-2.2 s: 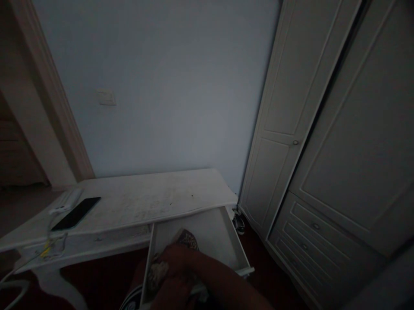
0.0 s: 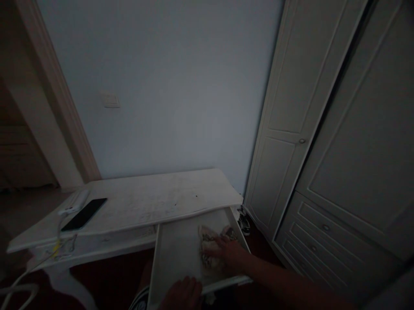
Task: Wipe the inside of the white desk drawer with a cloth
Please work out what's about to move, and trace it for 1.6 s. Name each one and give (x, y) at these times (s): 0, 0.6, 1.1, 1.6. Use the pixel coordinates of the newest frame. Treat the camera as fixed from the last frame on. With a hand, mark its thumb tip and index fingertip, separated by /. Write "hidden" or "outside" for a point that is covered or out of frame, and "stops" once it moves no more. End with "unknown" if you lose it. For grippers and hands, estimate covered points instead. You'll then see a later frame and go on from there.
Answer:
patterned beige cloth: (215, 245) (191, 232) (205, 254) (218, 228)
right hand: (220, 268)/(205, 247) (173, 243)/(175, 229) (201, 277)/(191, 274) (212, 229)/(206, 222)

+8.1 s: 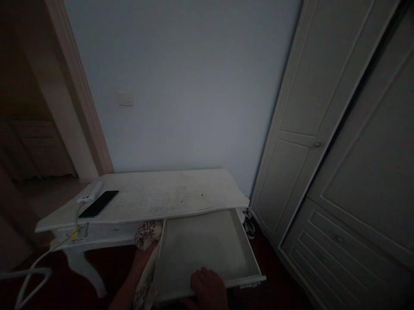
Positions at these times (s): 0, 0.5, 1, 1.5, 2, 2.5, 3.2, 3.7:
patterned beige cloth: hidden hidden (142, 262) (168, 246) (214, 245) (181, 238) (211, 253) hidden
right hand: (182, 304)/(191, 283) (181, 305)/(192, 284) (179, 304)/(191, 285) (178, 302)/(190, 285) (172, 307)/(186, 286) (174, 307)/(186, 288) (196, 290)/(202, 281) (238, 283)/(237, 278)

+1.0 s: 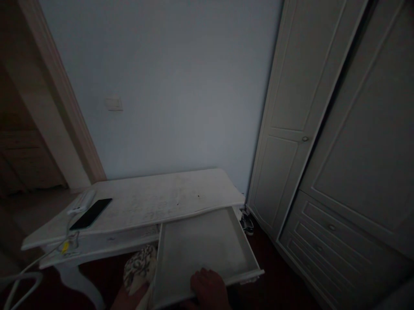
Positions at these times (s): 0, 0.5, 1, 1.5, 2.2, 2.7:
patterned beige cloth: (140, 270) (167, 250) (213, 245) (179, 241) (210, 253) hidden
left hand: (146, 277)/(144, 274) (178, 252)/(184, 239) (222, 261)/(232, 243) (186, 229)/(191, 217) (221, 264)/(231, 253) unknown
right hand: (181, 308)/(192, 287) (180, 306)/(191, 288) outside/(187, 289) outside/(187, 291) (197, 292)/(202, 282) (238, 279)/(237, 275)

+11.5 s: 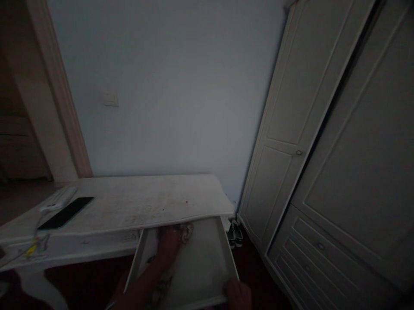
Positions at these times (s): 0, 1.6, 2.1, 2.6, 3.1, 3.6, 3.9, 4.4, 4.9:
patterned beige cloth: (171, 248) hidden (161, 257) (161, 245) (162, 252) (160, 248) (158, 247) (169, 247) (197, 241)

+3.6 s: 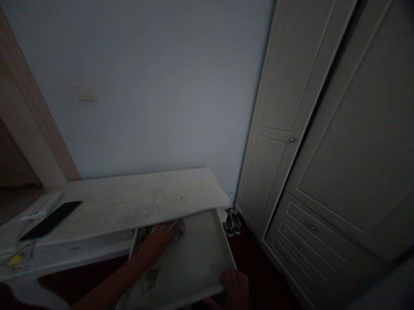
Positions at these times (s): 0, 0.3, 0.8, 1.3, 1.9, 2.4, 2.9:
patterned beige cloth: (157, 245) (156, 244) (167, 242) (194, 234) (201, 255) (188, 270) (162, 262)
left hand: (159, 242)/(177, 227) (150, 260)/(170, 235) (170, 233)/(175, 222) (197, 229)/(200, 214) (210, 257)/(218, 237) (186, 298)/(196, 285) (153, 270)/(170, 263)

